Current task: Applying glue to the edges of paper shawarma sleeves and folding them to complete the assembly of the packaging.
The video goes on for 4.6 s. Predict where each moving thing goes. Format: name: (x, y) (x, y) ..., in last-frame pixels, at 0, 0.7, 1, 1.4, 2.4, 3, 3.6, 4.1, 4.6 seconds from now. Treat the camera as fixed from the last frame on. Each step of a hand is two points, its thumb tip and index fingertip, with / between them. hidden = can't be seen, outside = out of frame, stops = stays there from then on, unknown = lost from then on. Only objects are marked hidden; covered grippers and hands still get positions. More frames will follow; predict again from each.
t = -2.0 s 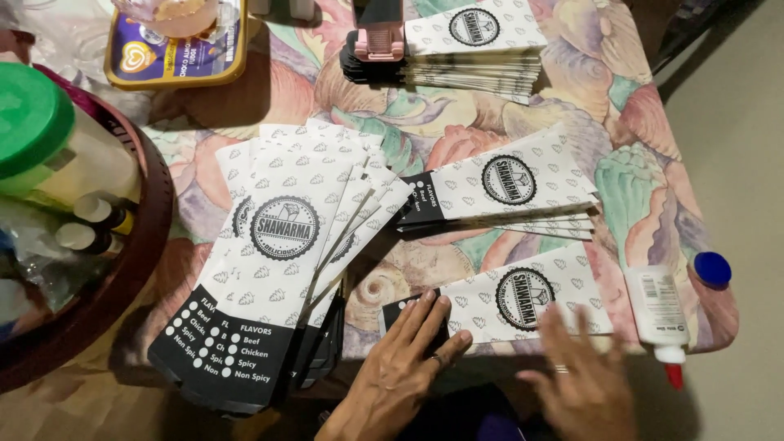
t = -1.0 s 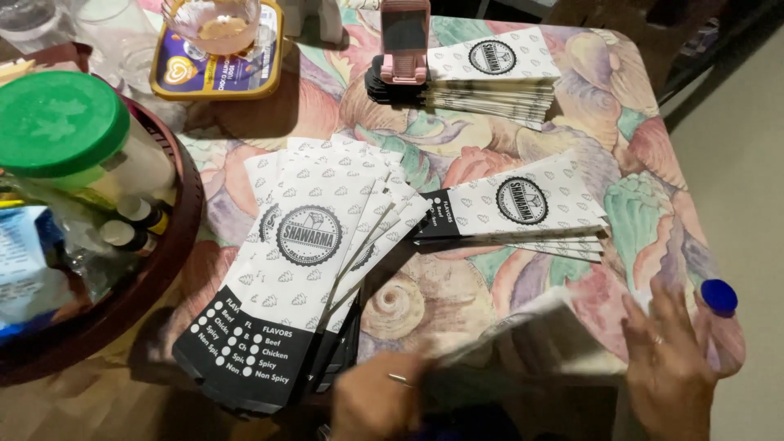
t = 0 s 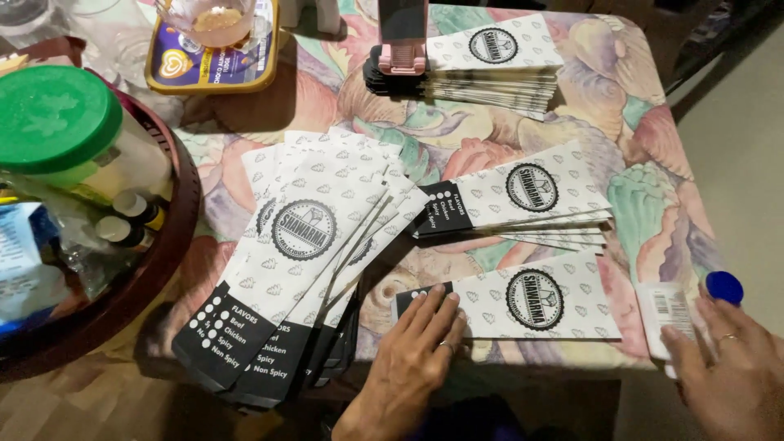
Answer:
white glue bottle with red nozzle: (668, 322) (706, 361) (616, 347) (713, 351) (476, 340) (670, 334) stops
left hand: (448, 339)/(463, 319) (444, 337)/(463, 314) (426, 313)/(440, 309) (421, 319)/(436, 310) (449, 302)/(439, 305) (466, 324)/(466, 318) (473, 338)/(470, 318) (453, 380)/(431, 326) (470, 369)/(480, 337)
right hand: (665, 330)/(693, 296) (705, 375)/(724, 384) (613, 362)/(651, 346) (715, 349)/(735, 366) (473, 359)/(485, 327) (682, 339)/(720, 322) (577, 368)/(600, 327) (573, 371)/(613, 328) (549, 388)/(547, 325)

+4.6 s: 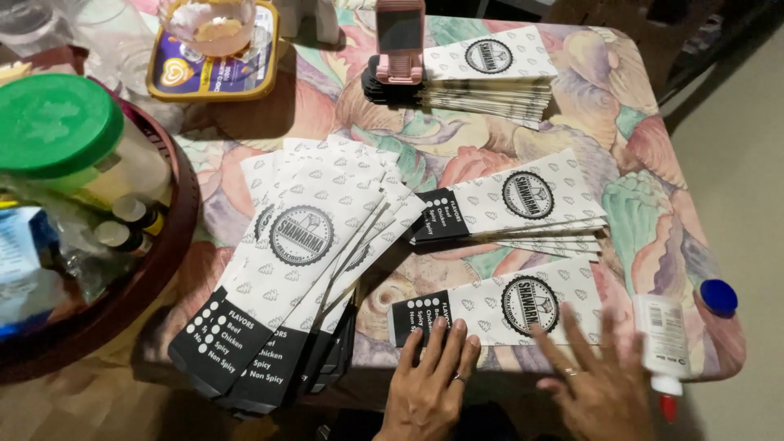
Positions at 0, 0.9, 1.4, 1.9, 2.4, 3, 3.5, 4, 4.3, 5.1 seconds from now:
white glue bottle with red nozzle: (662, 343) (662, 343) (662, 343) (662, 343) (698, 347) (644, 359) (673, 358) (513, 354) (492, 353) (620, 381)
printed paper shawarma sleeve: (288, 258) (315, 252) (305, 250) (516, 300) (515, 307) (512, 314) (512, 315) (519, 305) (517, 301) (511, 309)
left hand: (465, 368)/(475, 337) (263, 293)/(238, 276) (273, 294)/(264, 279) (478, 353)/(446, 330) (475, 334)/(470, 329) (456, 318)/(452, 323) (456, 314)/(447, 322) (456, 304)/(449, 312) (454, 305)/(449, 312) (472, 366)/(478, 332)
right hand: (544, 386)/(541, 324) (505, 241)/(505, 217) (504, 246)/(505, 205) (513, 353)/(516, 316) (691, 361)/(712, 353) (647, 365)/(684, 358) (672, 361)/(714, 351) (500, 373)/(516, 344) (488, 372)/(496, 338) (629, 385)/(618, 337)

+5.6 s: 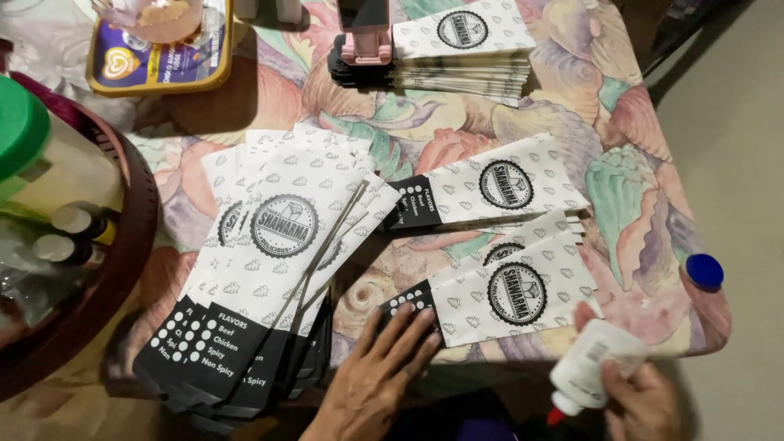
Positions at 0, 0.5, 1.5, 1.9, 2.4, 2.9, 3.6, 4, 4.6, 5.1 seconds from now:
white glue bottle with red nozzle: (595, 365) (654, 348) (673, 288) (699, 313) (674, 336) (660, 322) (567, 330) (459, 343) (472, 384) (599, 362)
printed paper shawarma sleeve: (494, 299) (498, 297) (490, 186) stops
printed paper shawarma sleeve: (272, 251) (272, 251) (485, 289) (488, 288) (491, 287) (490, 289) (495, 284) (495, 282) (485, 294) (487, 293)
left hand: (416, 374)/(439, 333) (465, 358)/(473, 328) (421, 325)/(414, 302) (433, 327)/(447, 310) (423, 326)/(443, 322) (422, 314)/(423, 311) (436, 296)/(417, 303) (434, 294)/(422, 301) (425, 347)/(451, 331) (408, 345)/(447, 329)
right hand: (603, 365)/(590, 322) (667, 341)/(654, 297) (615, 314)/(613, 293) (677, 324)/(716, 301) (666, 337)/(703, 341) (652, 323)/(688, 312) (564, 336)/(594, 326) (443, 363)/(455, 327) (477, 393)/(465, 332) (612, 366)/(599, 307)

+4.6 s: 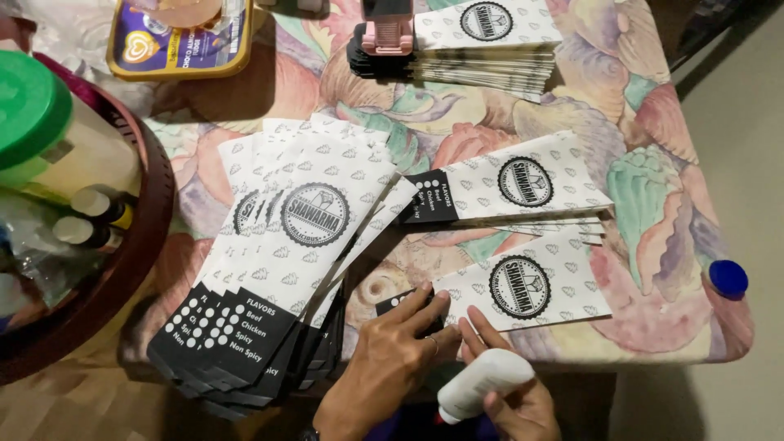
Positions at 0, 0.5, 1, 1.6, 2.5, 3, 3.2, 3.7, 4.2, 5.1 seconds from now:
white glue bottle with red nozzle: (484, 383) (615, 366) (673, 340) (691, 305) stops
printed paper shawarma sleeve: (497, 293) (499, 292) (493, 291) (489, 303) (494, 310) (495, 312) (493, 311) (493, 314) (488, 311) (495, 316)
left hand: (435, 344)/(462, 329) (418, 342)/(458, 327) (426, 356)/(442, 336) (434, 353)/(442, 339) (443, 359)/(447, 348) (451, 356)/(454, 345) (448, 364)/(469, 344) (427, 355)/(418, 336) (479, 331)/(472, 293) (471, 337)/(467, 330)
right hand: (488, 393)/(476, 331) (629, 371)/(615, 310) (684, 332)/(665, 298) (573, 347)/(576, 321) (562, 349)/(566, 345) (559, 348)/(565, 346) (504, 380)/(515, 348) (573, 365)/(583, 345) (495, 331)/(497, 292) (582, 294)/(588, 252)

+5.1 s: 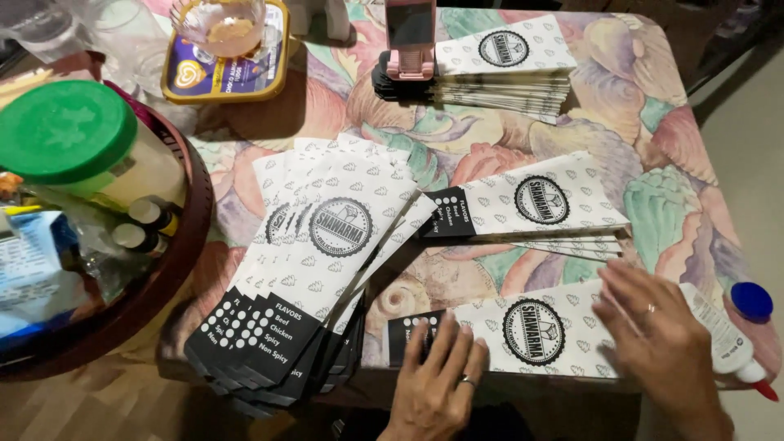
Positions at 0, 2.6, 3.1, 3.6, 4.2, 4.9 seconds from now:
white glue bottle with red nozzle: (723, 337) hidden (765, 406) (691, 372) (722, 364) (522, 362)
printed paper shawarma sleeve: (507, 333) (521, 248) stops
printed paper shawarma sleeve: (327, 251) (525, 316) (523, 316) (527, 315) (530, 314) (530, 306)
left hand: (483, 353)/(479, 346) (495, 343)/(490, 336) (487, 354)/(483, 350) (477, 337)/(475, 332) (476, 317)/(467, 323) (471, 311)/(458, 316)

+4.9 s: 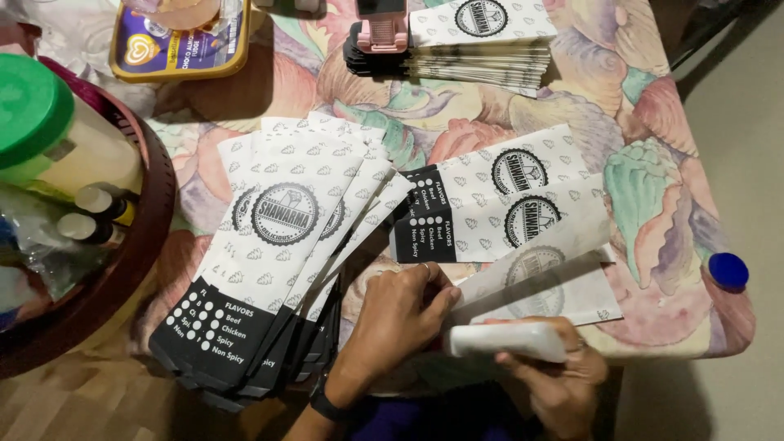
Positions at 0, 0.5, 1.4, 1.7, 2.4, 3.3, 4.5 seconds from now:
white glue bottle with red nozzle: (506, 341) (663, 357) (684, 354) (548, 388) (621, 364) (714, 325) (741, 339)
printed paper shawarma sleeve: (514, 284) (521, 286) (514, 292) (510, 292) (506, 294) (511, 226) (502, 178)
printed paper shawarma sleeve: (274, 240) (274, 240) (274, 240) (274, 240) (274, 240) (317, 235) (519, 284)
left hand: (455, 291)/(441, 297) (460, 285)/(445, 287) (472, 339)/(465, 304) (470, 356)/(490, 313) (457, 380)/(406, 311) (268, 295)/(236, 276) (449, 308)/(465, 292)
right hand: (495, 356)/(514, 331) (672, 368)/(691, 363) (708, 372)/(693, 319) (553, 403)/(521, 347) (628, 360)/(622, 304) (596, 278)/(599, 239) (735, 348)/(761, 390)

